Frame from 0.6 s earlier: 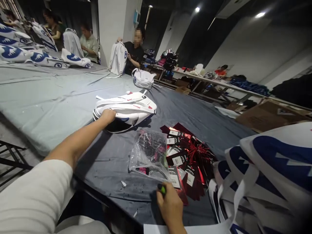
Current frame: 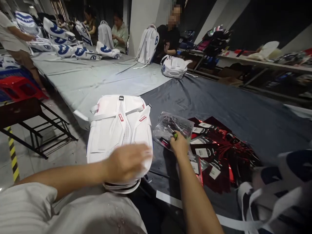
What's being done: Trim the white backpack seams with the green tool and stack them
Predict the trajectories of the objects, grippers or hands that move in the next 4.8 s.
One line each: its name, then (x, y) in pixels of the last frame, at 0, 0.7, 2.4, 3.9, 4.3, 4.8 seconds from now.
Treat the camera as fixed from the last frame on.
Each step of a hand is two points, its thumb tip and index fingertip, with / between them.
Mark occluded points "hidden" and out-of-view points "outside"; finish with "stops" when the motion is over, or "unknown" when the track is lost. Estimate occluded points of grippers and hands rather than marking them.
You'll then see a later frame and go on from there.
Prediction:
white shark-print backpack: (120, 138) (118, 140) (129, 146) (132, 151) (134, 146) (133, 143)
green pen-shaped trimming tool: (175, 136) (162, 185) (160, 149) (135, 190) (162, 187) (167, 177)
left hand: (142, 170)/(151, 157) (120, 162)/(122, 149) (154, 208)/(159, 206) (157, 132)/(153, 123) (151, 157)/(150, 150) (149, 156)/(147, 154)
right hand: (175, 137)/(172, 130) (166, 183)/(163, 183) (161, 155)/(162, 144) (141, 196)/(143, 172) (157, 171)/(154, 163) (159, 162)/(160, 160)

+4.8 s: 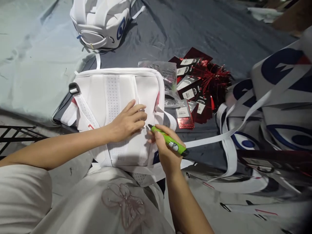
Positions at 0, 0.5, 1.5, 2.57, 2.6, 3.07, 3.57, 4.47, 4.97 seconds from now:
white shark-print backpack: (119, 118) (120, 113) (118, 112) (120, 111) (120, 112) (126, 124) (124, 163) (131, 148) (132, 141)
green pen-shaped trimming tool: (168, 140) (169, 137) (167, 130) (170, 124) (170, 125) (165, 125) (162, 132) (154, 148) (156, 135)
left hand: (144, 129)/(140, 127) (141, 126)/(141, 128) (142, 126)/(141, 127) (144, 124)/(144, 124) (143, 124)/(144, 125) (143, 118)/(142, 115) (151, 160)/(138, 146) (141, 113)/(159, 89) (138, 113)/(161, 90)
right hand: (158, 132)/(157, 127) (153, 127)/(153, 129) (152, 123)/(152, 128) (152, 118)/(153, 123) stops

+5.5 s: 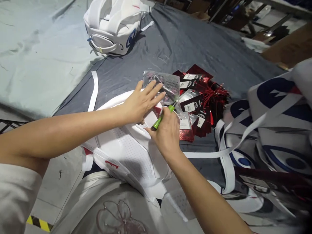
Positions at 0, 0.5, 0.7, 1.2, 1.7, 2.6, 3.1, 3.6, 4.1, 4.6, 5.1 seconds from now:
green pen-shaped trimming tool: (163, 116) (160, 116) (161, 116) (184, 138) (156, 131) (154, 133) (154, 133) (152, 132) (152, 134) (153, 137) (151, 134)
left hand: (145, 117)/(166, 94) (144, 116)/(164, 99) (144, 115)/(163, 99) (144, 114)/(162, 97) (145, 112)/(161, 95) (144, 109)/(161, 94) stops
right hand: (147, 122)/(162, 107) (151, 124)/(160, 107) (151, 123)/(161, 107) (173, 139)/(171, 126) (154, 132)/(148, 127) (159, 135)/(144, 129) (156, 134)/(143, 128) (153, 134)/(145, 127) (149, 133)/(145, 127) stops

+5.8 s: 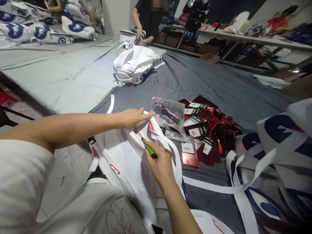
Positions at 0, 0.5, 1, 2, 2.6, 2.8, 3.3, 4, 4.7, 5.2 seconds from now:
white shark-print backpack: (136, 166) (136, 163) (132, 156) (131, 150) (131, 149) (130, 148) (131, 147) (130, 147) (130, 147) (132, 149)
green pen-shaped trimming tool: (149, 148) (148, 148) (141, 140) (140, 137) (139, 135) (140, 137) (139, 135) (138, 134) (140, 135) (221, 142)
left hand: (135, 126)/(154, 114) (132, 126)/(150, 112) (132, 124)/(150, 110) (132, 122)/(151, 111) (132, 121)/(151, 111) (132, 121)/(151, 111) (133, 121)/(151, 111) (132, 120)/(151, 111) (132, 121)/(150, 111) (121, 123)/(141, 111)
right hand: (148, 150)/(144, 142) (147, 149)/(142, 142) (141, 142)/(137, 134) (137, 135)/(136, 129) (138, 136)/(136, 129) (137, 135)/(135, 128) (138, 135)/(136, 128) (138, 135)/(136, 128) (135, 135)/(134, 128) (202, 137)/(195, 133)

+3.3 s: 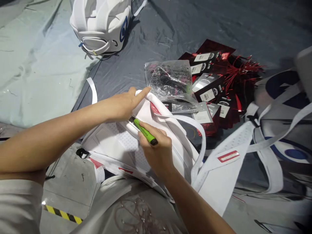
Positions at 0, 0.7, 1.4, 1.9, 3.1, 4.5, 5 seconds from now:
white shark-print backpack: (137, 146) (137, 147) (136, 147) (141, 156) (137, 170) (142, 175) (201, 209)
green pen-shaped trimming tool: (144, 131) (142, 130) (145, 130) (308, 116) (149, 141) (176, 157) outside
left hand: (128, 111)/(149, 88) (127, 111)/(149, 88) (127, 111)/(148, 89) (113, 123)/(135, 97) (117, 120)/(114, 97) unknown
right hand: (142, 131)/(137, 123) (142, 131)/(136, 123) (138, 132)/(134, 122) (254, 113)/(241, 109) (156, 145)/(140, 140) (195, 158)/(182, 149) outside

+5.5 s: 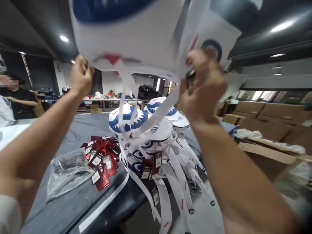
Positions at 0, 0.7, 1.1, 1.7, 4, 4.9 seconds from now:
white shark-print backpack: (154, 33) (159, 111) (161, 110) (160, 122) (157, 119) (150, 119)
green pen-shaped trimming tool: (191, 77) hidden hidden (148, 149) (94, 158) hidden
red hang tag: hidden hidden hidden hidden (101, 153) (138, 164)
left hand: (95, 74)/(92, 72) (144, 114)/(140, 103) (173, 113)/(172, 103) (156, 123)/(152, 128) unknown
right hand: (187, 79)/(185, 62) (151, 141)/(146, 137) (151, 154)/(143, 149) (152, 152)/(146, 143) (108, 146)/(110, 148) (189, 156)/(184, 151)

